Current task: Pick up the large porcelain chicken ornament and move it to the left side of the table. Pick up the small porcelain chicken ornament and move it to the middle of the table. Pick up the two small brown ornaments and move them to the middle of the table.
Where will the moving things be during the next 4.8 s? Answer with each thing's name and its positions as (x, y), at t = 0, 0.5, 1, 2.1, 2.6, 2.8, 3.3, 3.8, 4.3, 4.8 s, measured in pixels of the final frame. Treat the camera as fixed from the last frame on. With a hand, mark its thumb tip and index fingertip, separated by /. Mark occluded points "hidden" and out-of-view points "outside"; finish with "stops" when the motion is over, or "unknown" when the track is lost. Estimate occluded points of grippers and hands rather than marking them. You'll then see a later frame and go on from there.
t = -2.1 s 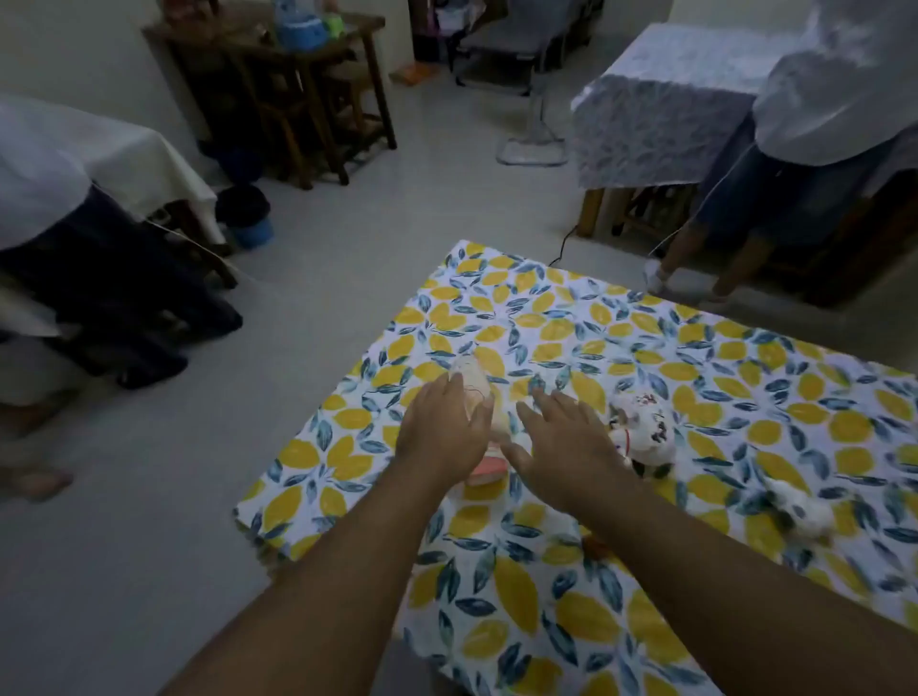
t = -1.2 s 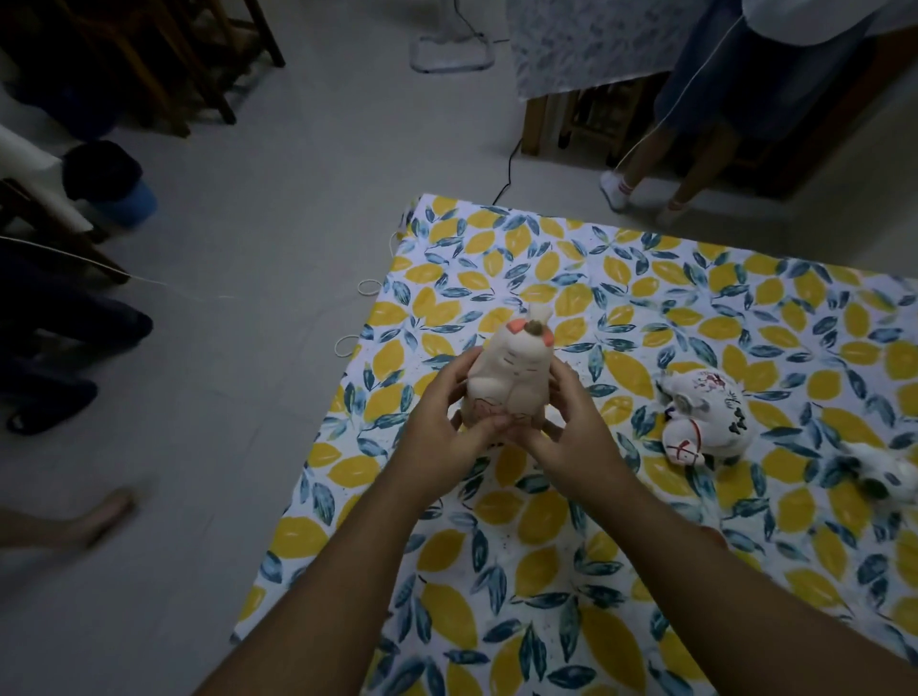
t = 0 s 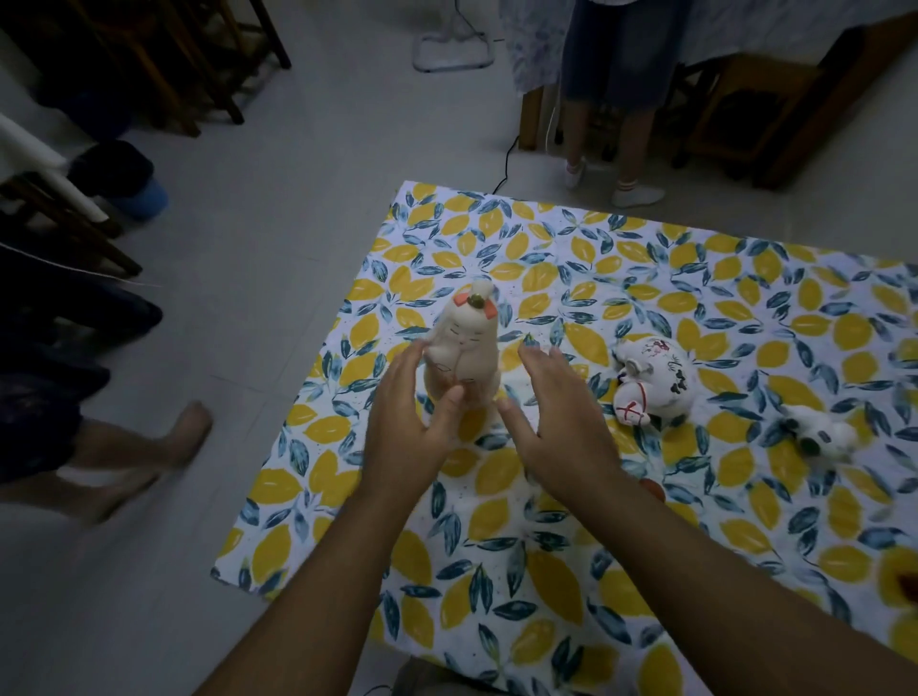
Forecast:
round white painted porcelain figurine: (653, 380) (653, 380) (678, 368) (595, 387) (603, 382) (596, 393) stops
tiny white porcelain figurine: (821, 433) (821, 433) (785, 430) (673, 425) (690, 429) stops
small brown ornament: (651, 491) (651, 491) (651, 491) (651, 491) (651, 491) (659, 496) (679, 510) (791, 516) (787, 457) (785, 457)
small brown ornament: (908, 585) (908, 585) (908, 585) (908, 585) (908, 585) (908, 585) outside (898, 540) (850, 471) (847, 478)
left hand: (466, 390)/(428, 342) (699, 416)/(665, 380) (721, 386)/(660, 325) (611, 414)/(588, 358) (647, 418)/(604, 353) (695, 474)/(665, 407) (687, 516)/(671, 493) (838, 543)/(796, 488) (815, 481)/(797, 452) (814, 481)/(797, 456)
right hand: (511, 402)/(531, 349) (787, 448)/(796, 411) (795, 445)/(804, 410) (670, 432)/(683, 395) (680, 441)/(714, 402) (733, 484)/(764, 449) outside (887, 549)/(904, 514) (844, 490)/(850, 457) (845, 495)/(843, 463)

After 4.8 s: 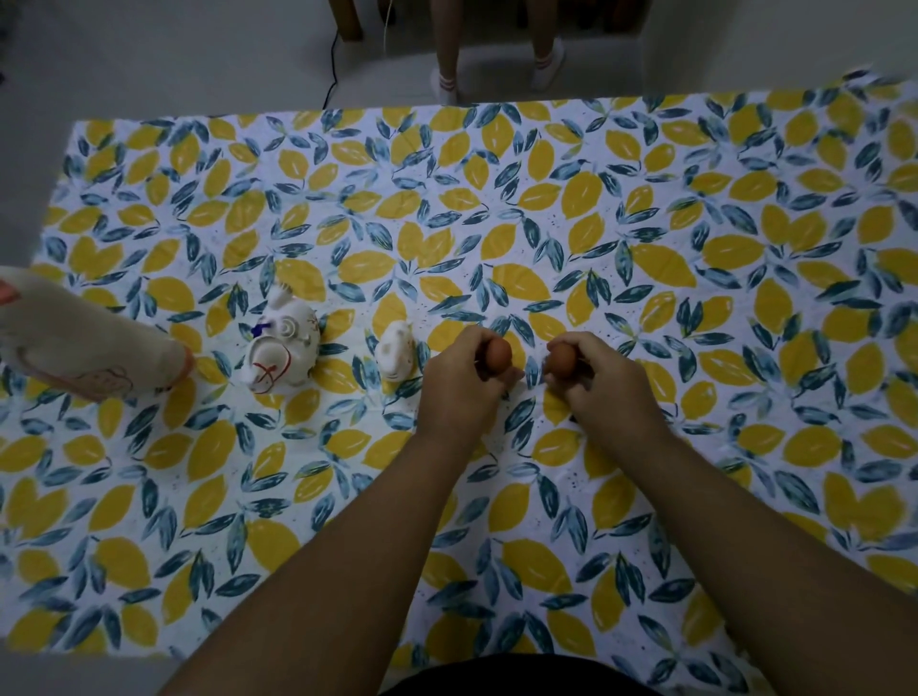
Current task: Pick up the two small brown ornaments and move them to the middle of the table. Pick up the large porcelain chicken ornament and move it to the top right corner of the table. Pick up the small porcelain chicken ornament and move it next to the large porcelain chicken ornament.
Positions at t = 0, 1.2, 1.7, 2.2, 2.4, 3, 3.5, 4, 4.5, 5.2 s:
large cream porcelain figurine: (83, 342) (83, 342) (79, 325) (101, 204) (437, 187) outside outside outside outside outside
tiny white porcelain figurine: (396, 350) (396, 350) (396, 350) (396, 350) (396, 350) (396, 350) (396, 350) (396, 350) (396, 350) (385, 365)
small brown ornament: (561, 360) (524, 369) stops
left hand: (520, 374)/(498, 354) (6, 396)/outside (33, 371)/outside (3, 234)/outside (402, 173)/(412, 86) outside outside outside (570, 234)/(550, 183) (302, 361)/(267, 292)
right hand: (557, 379)/(552, 347) (79, 408)/(118, 312) (68, 369)/(79, 292) (103, 298)/(142, 161) (438, 265)/(536, 144) outside outside outside (585, 261)/(626, 201) (390, 371)/(372, 320)

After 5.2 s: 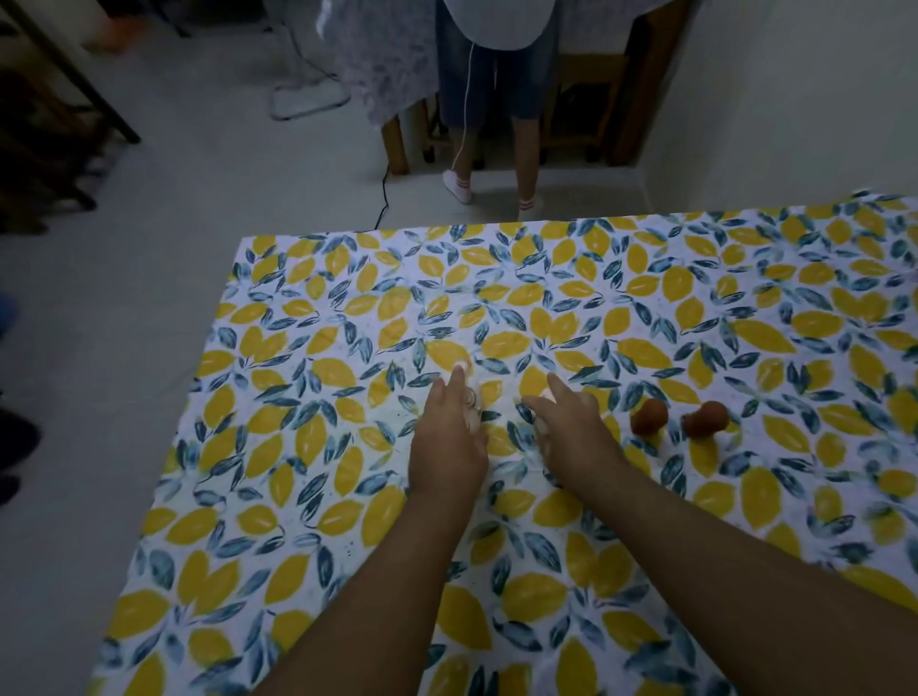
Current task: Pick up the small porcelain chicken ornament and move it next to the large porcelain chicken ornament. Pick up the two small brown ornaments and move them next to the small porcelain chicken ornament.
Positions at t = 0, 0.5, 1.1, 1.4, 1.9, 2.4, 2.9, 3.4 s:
round white painted porcelain figurine: (469, 402) (684, 320) outside outside outside outside stops
tiny white porcelain figurine: (542, 428) (736, 362) outside outside outside outside stops
small brown ornament: (650, 418) (650, 418) (650, 418) (650, 418) (650, 418) (650, 418) (737, 426) (828, 434)
small brown ornament: (704, 420) (704, 420) hidden hidden hidden hidden (725, 417) outside
left hand: (480, 424)/(454, 364) (692, 350)/(670, 290) outside outside outside (900, 369)/(877, 318) (674, 431)/(672, 394) (842, 450)/(856, 429)
right hand: (549, 433)/(527, 388) (700, 368)/(723, 316) outside outside outside outside (702, 437)/(702, 386) (904, 453)/outside

